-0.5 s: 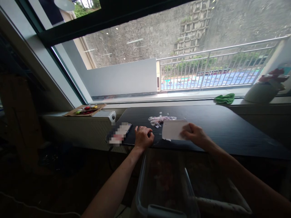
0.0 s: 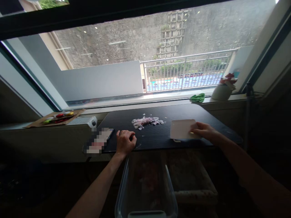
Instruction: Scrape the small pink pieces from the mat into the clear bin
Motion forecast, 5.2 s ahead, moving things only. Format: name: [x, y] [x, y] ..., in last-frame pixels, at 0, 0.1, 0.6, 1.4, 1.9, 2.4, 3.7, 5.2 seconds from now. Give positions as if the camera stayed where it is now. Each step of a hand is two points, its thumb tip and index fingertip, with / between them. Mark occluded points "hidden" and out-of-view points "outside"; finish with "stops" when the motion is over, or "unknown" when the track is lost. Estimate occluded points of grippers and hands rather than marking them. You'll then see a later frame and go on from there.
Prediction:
white plastic scraper card: [183, 130] [184, 130] [189, 135] [152, 131] [153, 124] [153, 123] [190, 127] [184, 131]
pile of small pink pieces: [147, 122] [147, 122] [147, 122] [147, 122] [147, 122] [138, 123] [147, 121] [147, 121]
right hand: [190, 131]/[190, 127] [189, 131]/[189, 128] [197, 136]/[195, 132] [158, 132]/[159, 129] [158, 126]/[159, 124] [158, 125]/[160, 124] [197, 129]/[197, 126] [192, 133]/[190, 130]

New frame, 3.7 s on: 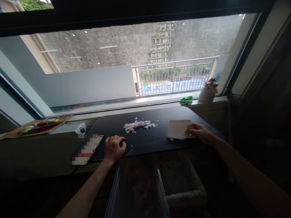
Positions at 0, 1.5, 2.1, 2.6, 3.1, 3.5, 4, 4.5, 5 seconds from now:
white plastic scraper card: [180, 129] [174, 133] [144, 138] [143, 141] [143, 149] [160, 122] [157, 126] [157, 126] [167, 132]
right hand: [186, 130]/[186, 127] [181, 134]/[180, 131] [148, 138]/[149, 135] [148, 141]/[150, 138] [154, 147]/[153, 145] [165, 124]/[166, 123] [162, 128]/[163, 127] [161, 131]/[163, 129] [173, 133]/[174, 132]

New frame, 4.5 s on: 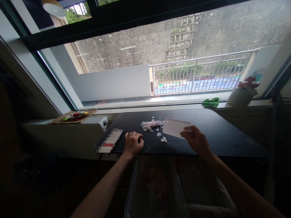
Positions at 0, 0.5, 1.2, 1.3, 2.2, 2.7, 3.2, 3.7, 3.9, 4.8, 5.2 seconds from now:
white plastic scraper card: [176, 128] [187, 135] [193, 135] [195, 137] [201, 141] [194, 137] [190, 136] [193, 138] [202, 134] [203, 142] [197, 137]
left hand: [141, 139]/[143, 138] [141, 139]/[143, 138] [172, 143]/[174, 138] [172, 143]/[174, 140] [176, 147]/[179, 144] [153, 136]/[155, 133] [149, 139]/[151, 137] stops
right hand: [181, 133]/[182, 131] [195, 137]/[196, 137] [200, 138]/[200, 137] [202, 139]/[203, 139] [211, 144]/[210, 142] [204, 138]/[203, 137] [199, 137]/[197, 135] [200, 140]/[198, 137] [210, 137]/[209, 132] [213, 144]/[208, 139] [205, 140]/[203, 134]

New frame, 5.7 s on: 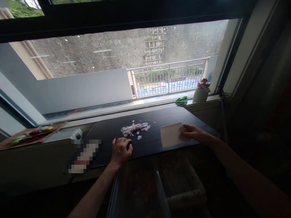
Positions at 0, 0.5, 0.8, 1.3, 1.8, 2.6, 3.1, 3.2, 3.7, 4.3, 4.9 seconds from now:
white plastic scraper card: [172, 134] [154, 129] [154, 127] [162, 128] [166, 128] [155, 135] [154, 137] [154, 137] [150, 144] [158, 129] [169, 131]
left hand: [131, 145]/[133, 143] [123, 145]/[126, 143] [124, 146]/[126, 144] [124, 146]/[126, 144] [123, 146]/[125, 144] [124, 146]/[126, 144] [123, 145]/[126, 144] [124, 146]/[127, 145] [132, 160]/[134, 156] [130, 147]/[132, 145] [130, 148]/[132, 147]
right hand: [180, 135]/[178, 130] [159, 130]/[159, 127] [159, 128]/[159, 126] [169, 128]/[168, 126] [173, 128]/[172, 127] [162, 134]/[162, 132] [159, 138]/[158, 135] [159, 137]/[159, 134] [155, 144]/[155, 140] [164, 130]/[165, 128] [176, 132]/[177, 130]

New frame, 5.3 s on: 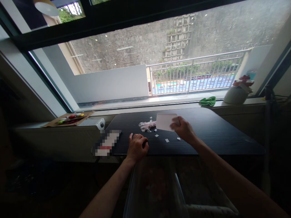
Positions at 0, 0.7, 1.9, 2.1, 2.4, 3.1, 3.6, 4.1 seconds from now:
white plastic scraper card: [166, 122] [181, 133] [195, 135] [189, 132] [188, 137] [189, 136] [185, 128] [180, 135]
right hand: [172, 124]/[172, 122] [190, 134]/[190, 132] [203, 137]/[200, 132] [196, 134]/[196, 129] [196, 139]/[193, 134] [198, 136]/[195, 132] [189, 131]/[189, 126] [185, 135]/[185, 133]

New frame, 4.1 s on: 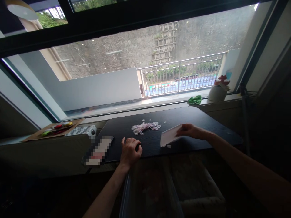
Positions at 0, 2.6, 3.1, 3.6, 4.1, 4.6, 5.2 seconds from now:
white plastic scraper card: [171, 135] [151, 146] [158, 139] [154, 143] [183, 132] [184, 137] [185, 138]
right hand: [175, 134]/[175, 132] [163, 149]/[162, 147] [164, 145]/[164, 143] [165, 145]/[165, 144] [189, 134]/[189, 132] [191, 136]/[189, 132] [192, 137]/[190, 133]

